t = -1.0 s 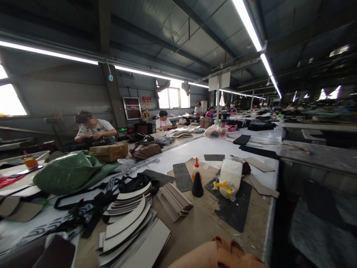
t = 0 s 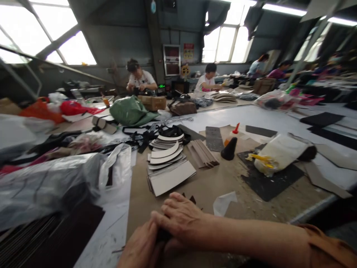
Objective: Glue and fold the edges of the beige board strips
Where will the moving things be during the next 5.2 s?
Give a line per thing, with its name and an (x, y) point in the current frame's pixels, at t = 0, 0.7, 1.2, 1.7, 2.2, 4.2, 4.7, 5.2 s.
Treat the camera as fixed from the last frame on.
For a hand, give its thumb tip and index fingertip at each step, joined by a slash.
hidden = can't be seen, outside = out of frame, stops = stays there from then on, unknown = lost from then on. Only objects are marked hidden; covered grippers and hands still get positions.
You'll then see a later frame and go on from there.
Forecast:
stack of beige board strips: (167, 227) (168, 216) (167, 192) (170, 200) (176, 199) hidden hidden (178, 207)
yellow glue brush: (261, 159) (261, 159) (261, 159) (261, 159) (261, 159) (275, 158) (285, 160) (288, 165)
rectangular beige board strip: hidden hidden hidden hidden (175, 196) hidden hidden (177, 205)
left hand: (161, 238)/(164, 224) (163, 228)/(164, 208) (164, 198)/(164, 183) (171, 222)/(159, 194) (169, 218)/(150, 195) unknown
right hand: (160, 252)/(153, 217) (182, 206)/(176, 203) (178, 182)/(173, 180) (186, 205)/(181, 187) (191, 177)/(185, 177) (280, 157)/(280, 160) (290, 153)/(290, 157) (297, 157)/(295, 159)

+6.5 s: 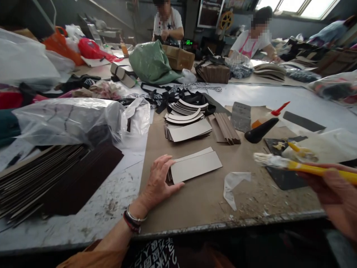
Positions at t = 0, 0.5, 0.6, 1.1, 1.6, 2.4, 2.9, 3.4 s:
yellow glue brush: (307, 168) (201, 168) (209, 167) (242, 161) (258, 207) (253, 192) (260, 204) (218, 208)
rectangular beige board strip: (196, 167) (195, 166) (195, 165) (195, 168) (201, 196) (201, 195) stops
left hand: (181, 181)/(176, 162) (182, 181)/(175, 162) (182, 180)/(175, 162) (181, 179)/(176, 163) (186, 213)/(179, 192) (186, 213)/(178, 192) (183, 216)/(178, 189) (181, 216)/(177, 192)
right hand: (299, 167)/(295, 164) (201, 167)/(200, 166) (207, 165)/(206, 164) (237, 159)/(238, 159) (249, 203)/(244, 196) (249, 192)/(248, 186) (250, 202)/(247, 195) (216, 210)/(212, 205)

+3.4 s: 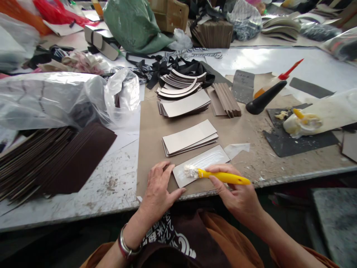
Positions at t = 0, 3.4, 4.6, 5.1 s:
yellow glue brush: (216, 176) (294, 98) (226, 187) (219, 168)
brown card strip: hidden (270, 93) (204, 192) (202, 172)
right hand: (214, 178)/(210, 173) (296, 97)/(293, 103) (228, 190)/(219, 177) (220, 172)/(215, 163)

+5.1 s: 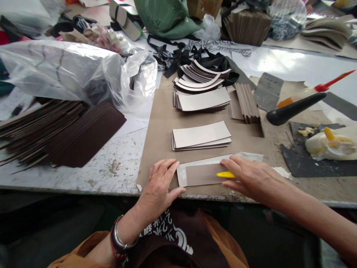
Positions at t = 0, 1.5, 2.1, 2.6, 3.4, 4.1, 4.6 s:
yellow glue brush: (226, 175) (212, 171) (212, 172) (246, 183) (230, 189) (228, 191) (241, 175)
rectangular beige board strip: (205, 167) (197, 172) (197, 172) (206, 171) (205, 172) (206, 169) (206, 168)
brown card strip: (206, 175) (196, 173) (196, 173) (205, 172) (203, 173) (206, 169) (209, 167)
left hand: (181, 186)/(181, 163) (178, 187)/(181, 175) (178, 188)/(182, 176) (177, 186)/(183, 175) (181, 187)/(187, 177) (209, 194)/(214, 169) (216, 198)/(215, 170)
right hand: (227, 179)/(223, 168) (217, 175)/(214, 168) (216, 176)/(213, 167) (251, 176)/(237, 164) (246, 183)/(228, 170) (242, 182)/(227, 170) (242, 174)/(232, 164)

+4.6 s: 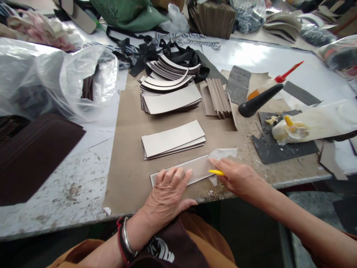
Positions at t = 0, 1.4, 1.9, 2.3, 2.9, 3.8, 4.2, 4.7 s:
yellow glue brush: (218, 173) (213, 154) (214, 155) (219, 123) (204, 124) (217, 124) (163, 176) (235, 189)
rectangular beige board strip: (173, 138) (173, 138) (173, 138) (173, 138) (172, 138) (170, 139) (172, 139) (171, 156)
left hand: (195, 202)/(191, 173) (195, 205)/(196, 177) (206, 204)/(205, 172) (175, 166)/(173, 143) (155, 158)/(143, 133) (154, 158)/(142, 137) (154, 159)/(143, 138) (155, 181)/(140, 157)
right hand: (219, 172)/(209, 163) (208, 162)/(211, 161) (209, 161)/(211, 161) (212, 125)/(217, 130) (201, 113)/(195, 123) (210, 121)/(211, 123) (157, 177)/(155, 179) (225, 185)/(218, 183)

